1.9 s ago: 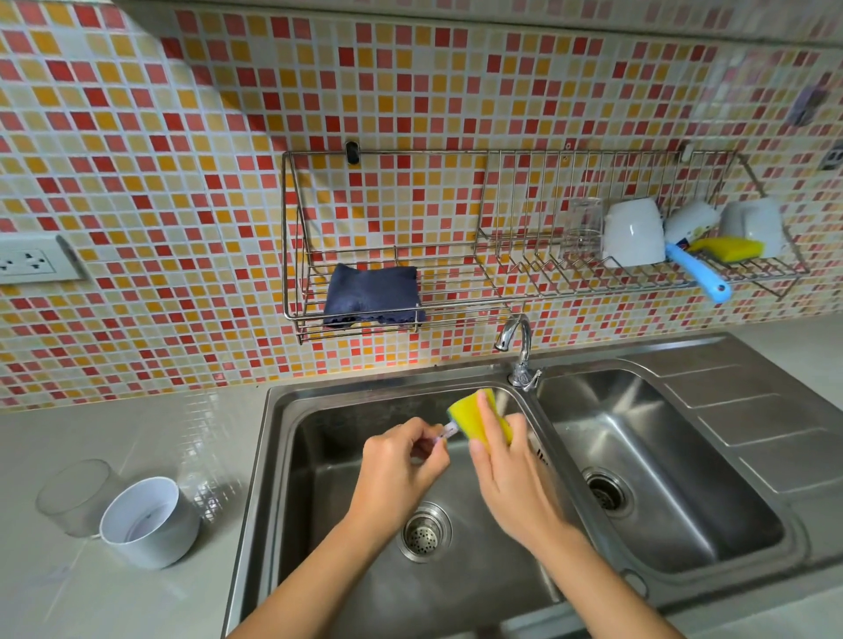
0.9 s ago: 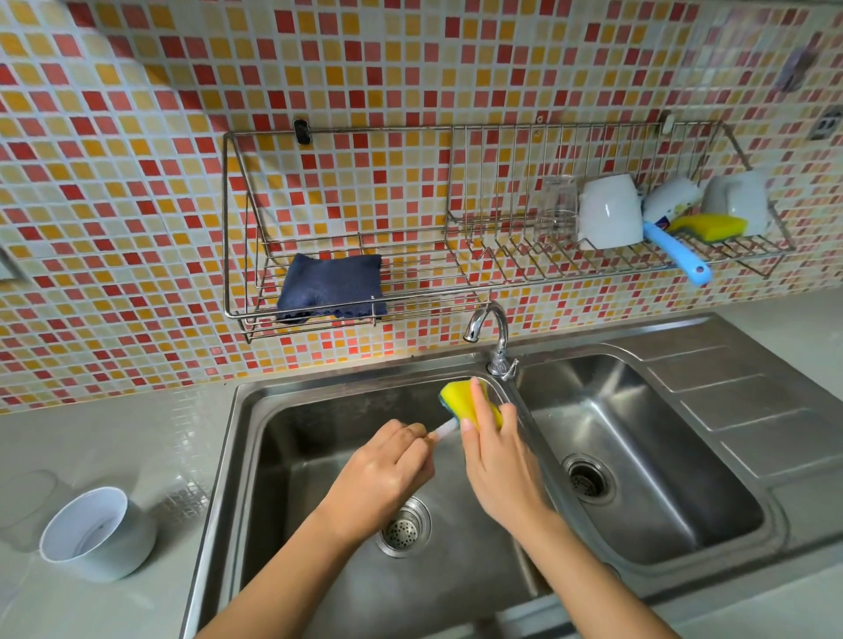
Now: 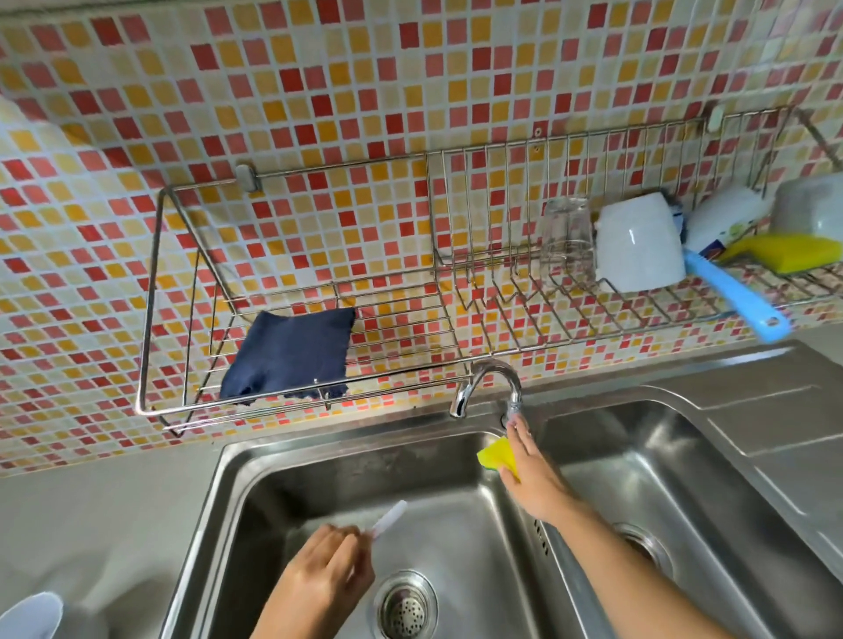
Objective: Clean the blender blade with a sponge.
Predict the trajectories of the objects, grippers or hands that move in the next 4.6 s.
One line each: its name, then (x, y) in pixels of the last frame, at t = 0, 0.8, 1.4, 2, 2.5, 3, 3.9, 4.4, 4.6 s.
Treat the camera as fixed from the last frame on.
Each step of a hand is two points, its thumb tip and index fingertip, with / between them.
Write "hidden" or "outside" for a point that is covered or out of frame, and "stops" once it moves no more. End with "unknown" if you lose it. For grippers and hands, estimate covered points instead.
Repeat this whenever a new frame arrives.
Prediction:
yellow sponge with green scouring side: (498, 456) (493, 428) (483, 439) (505, 440) (484, 433) (477, 438) (469, 442) (477, 428) (475, 439)
small white stick (blender blade): (386, 522) (465, 453) (459, 457) (456, 434) (454, 443) (457, 460) (442, 463) (457, 453) (449, 461)
left hand: (356, 530)/(361, 544) (447, 459)/(450, 461) (441, 454)/(449, 472) (461, 426)/(448, 442) (456, 443)/(457, 445) (450, 452)/(461, 461) (457, 463)/(455, 460) (448, 459)/(458, 463) (439, 461)/(453, 467)
right hand: (500, 463)/(509, 417) (488, 449)/(494, 415) (488, 456)/(493, 421) (511, 455)/(516, 420) (488, 447)/(493, 411) (478, 454)/(484, 414) (482, 463)/(489, 426) (475, 449)/(485, 406) (478, 456)/(485, 414)

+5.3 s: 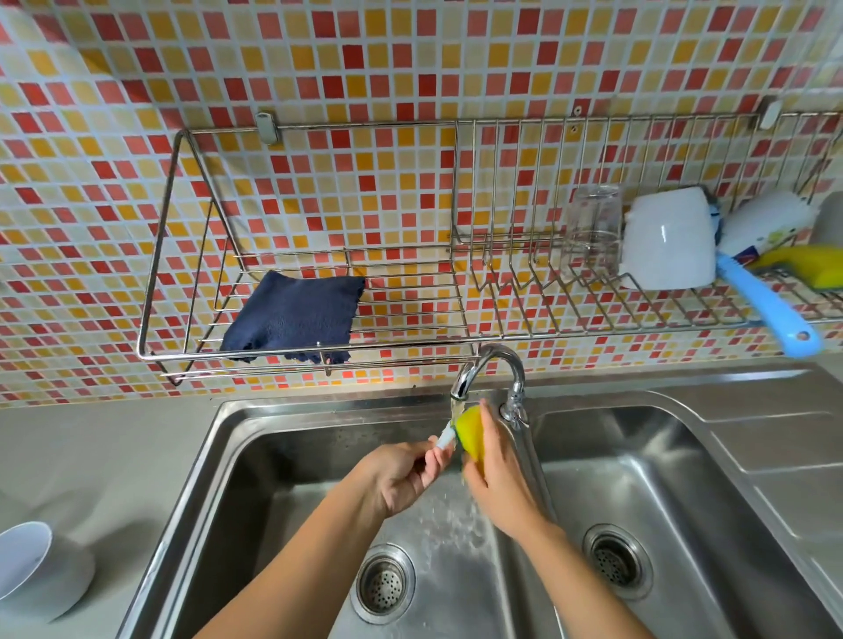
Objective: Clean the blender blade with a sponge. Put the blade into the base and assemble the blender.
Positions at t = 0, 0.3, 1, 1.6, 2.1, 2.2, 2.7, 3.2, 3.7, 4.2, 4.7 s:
yellow sponge with green scouring side: (470, 432) (484, 435) (462, 470) (446, 476) (403, 513) (385, 504) (387, 304) (397, 308) stops
small white stick (blender blade): (445, 437) (415, 424) (380, 484) (365, 487) (305, 506) (303, 498) (255, 495) (266, 497) (255, 543) outside (2, 564)
left hand: (432, 440)/(444, 442) (403, 437)/(413, 440) (384, 483)/(387, 479) (372, 508)/(364, 498) (306, 532)/(300, 512) (305, 528)/(300, 509) (266, 520)/(258, 501) (281, 497)/(260, 504) (257, 544)/(250, 501) outside outside/(19, 525)
right hand: (465, 454)/(482, 397) (481, 440)/(497, 407) (462, 466)/(455, 455) (450, 458)/(449, 479) (404, 516)/(383, 480) (385, 492)/(363, 453) (375, 304)/(385, 264) (342, 315)/(352, 328) outside/(380, 601) outside/(117, 531) outside/(47, 536)

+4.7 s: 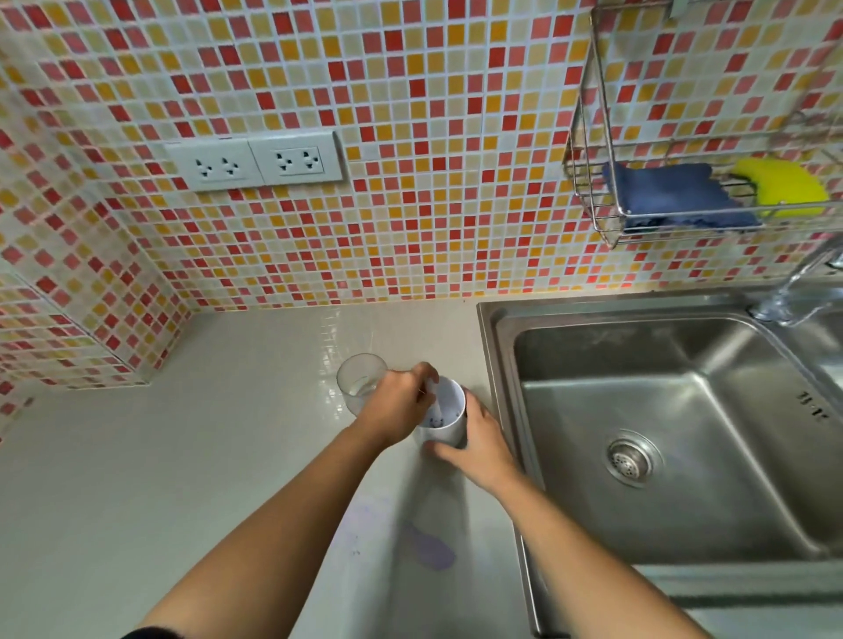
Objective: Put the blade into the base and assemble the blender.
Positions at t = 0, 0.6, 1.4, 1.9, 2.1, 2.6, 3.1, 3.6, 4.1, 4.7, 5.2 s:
small white stick (blender blade): (433, 402) (445, 394) (459, 384) (459, 387) (456, 366) hidden hidden hidden hidden hidden hidden
white cylindrical blender base: (445, 412) (447, 414) (462, 400) (499, 393) (498, 369) (450, 385) (441, 386) (435, 400) stops
clear blender cup: (361, 382) (361, 382) (385, 384) (439, 408) (439, 408) (430, 423) (428, 425) (433, 440) hidden hidden hidden
left hand: (428, 387)/(432, 375) (432, 398)/(438, 382) (401, 404)/(367, 352) (454, 434)/(426, 380) (453, 435)/(426, 380) (448, 438)/(426, 387) (448, 442)/(425, 393) (441, 450)/(428, 396) (386, 356)/(387, 312) (686, 152)/(673, 159) (638, 192)/(608, 193)
right hand: (421, 446)/(446, 387) (425, 442)/(449, 387) (447, 439)/(471, 388) (506, 428)/(499, 352) (502, 411)/(495, 335) (453, 411)/(449, 336) (433, 397)/(439, 336) (423, 423)/(433, 365) (468, 343)/(481, 303) (766, 198)/(786, 164) (765, 204)/(784, 163)

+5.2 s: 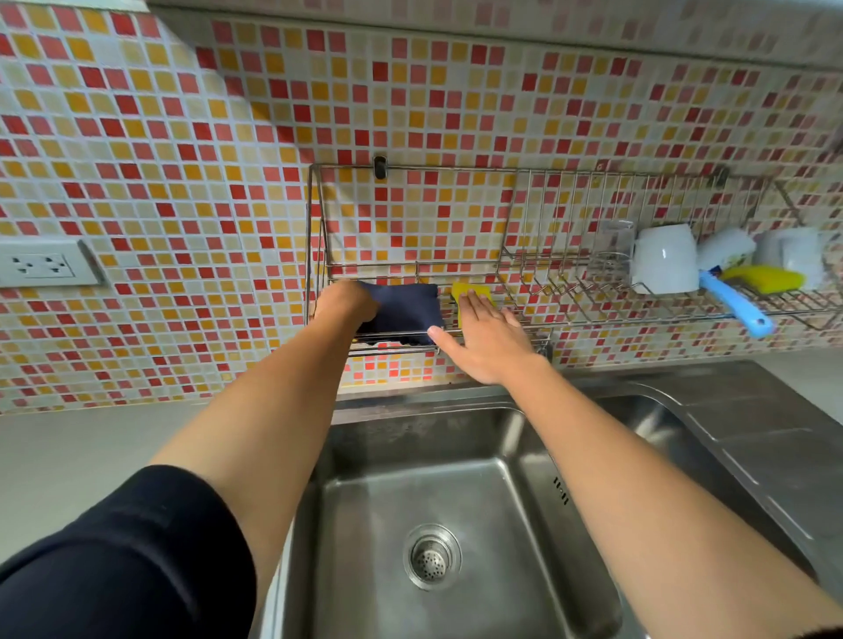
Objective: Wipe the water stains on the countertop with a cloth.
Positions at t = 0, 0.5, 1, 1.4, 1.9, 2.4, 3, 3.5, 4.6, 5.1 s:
dark blue cloth: (399, 312) (367, 269) outside outside outside (10, 582) (27, 623) outside outside outside
left hand: (368, 308)/(353, 306) (338, 228)/(351, 230) outside outside outside (31, 582)/(53, 546) (33, 633)/(74, 589) outside outside outside
right hand: (431, 328)/(463, 292) (406, 339)/(424, 287) (184, 593)/(208, 525) (181, 632)/(215, 572) outside/(222, 592) (197, 633)/(226, 582) (197, 634)/(226, 582) (196, 634)/(225, 582) outside outside

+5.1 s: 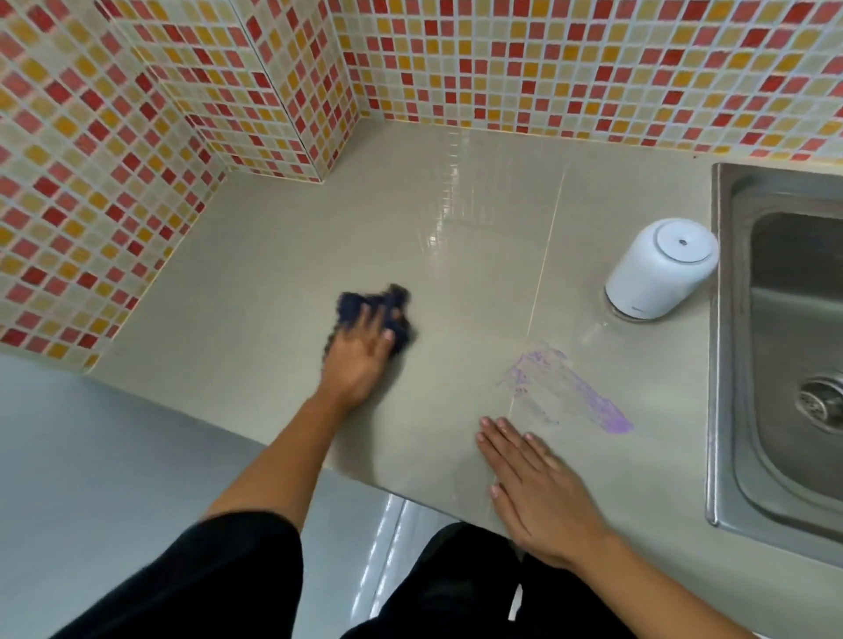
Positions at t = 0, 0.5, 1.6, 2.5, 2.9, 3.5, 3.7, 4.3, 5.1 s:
white cylindrical blender base: (660, 269) (660, 269) (662, 268) (797, 209) (797, 198) (765, 192) (719, 199) (627, 209) (624, 213)
clear blender cup: (630, 311) (630, 311) (629, 315) hidden hidden hidden hidden hidden (603, 259)
dark blue cloth: (370, 323) (412, 376) (520, 369) (531, 213) (596, 290) (580, 276) (529, 205) (417, 230) (450, 329)
left hand: (389, 346)/(388, 324) (434, 389)/(429, 361) (523, 382)/(533, 362) (541, 213)/(534, 203) (598, 297)/(595, 306) (579, 280)/(575, 287) (534, 210)/(533, 201) (437, 237)/(431, 224) (479, 345)/(481, 309)
right hand: (496, 472)/(487, 429) (539, 453)/(534, 402) (614, 314)/(674, 255) (723, 257)/(804, 195) (724, 246)/(803, 189) (695, 240)/(769, 186) (659, 249)/(717, 194) (590, 267)/(646, 212) (655, 407)/(695, 367)

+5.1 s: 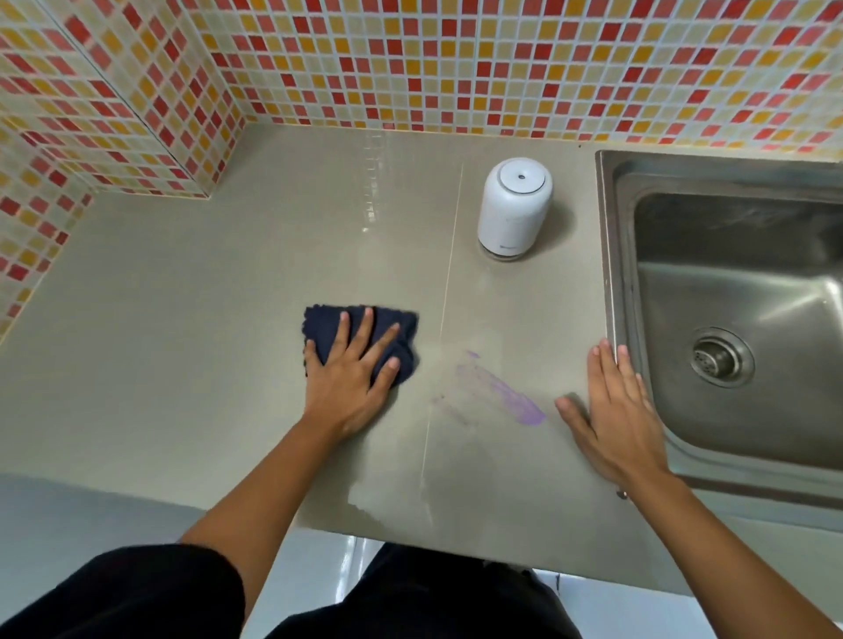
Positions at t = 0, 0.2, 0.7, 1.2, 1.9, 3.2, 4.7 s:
dark blue cloth: (360, 344) (298, 429) (357, 464) (507, 466) (454, 415) (551, 527) (278, 441)
left hand: (391, 357)/(391, 319) (314, 444)/(308, 396) (382, 452)/(361, 422) (528, 505)/(534, 463) (483, 429)/(485, 387) (589, 576)/(580, 527) (281, 440)/(269, 407)
right hand: (560, 396)/(596, 349) (562, 409)/(598, 360) (576, 452)/(601, 381) (628, 431)/(607, 374) (634, 434)/(606, 373) (628, 441)/(606, 375) (585, 452)/(602, 383)

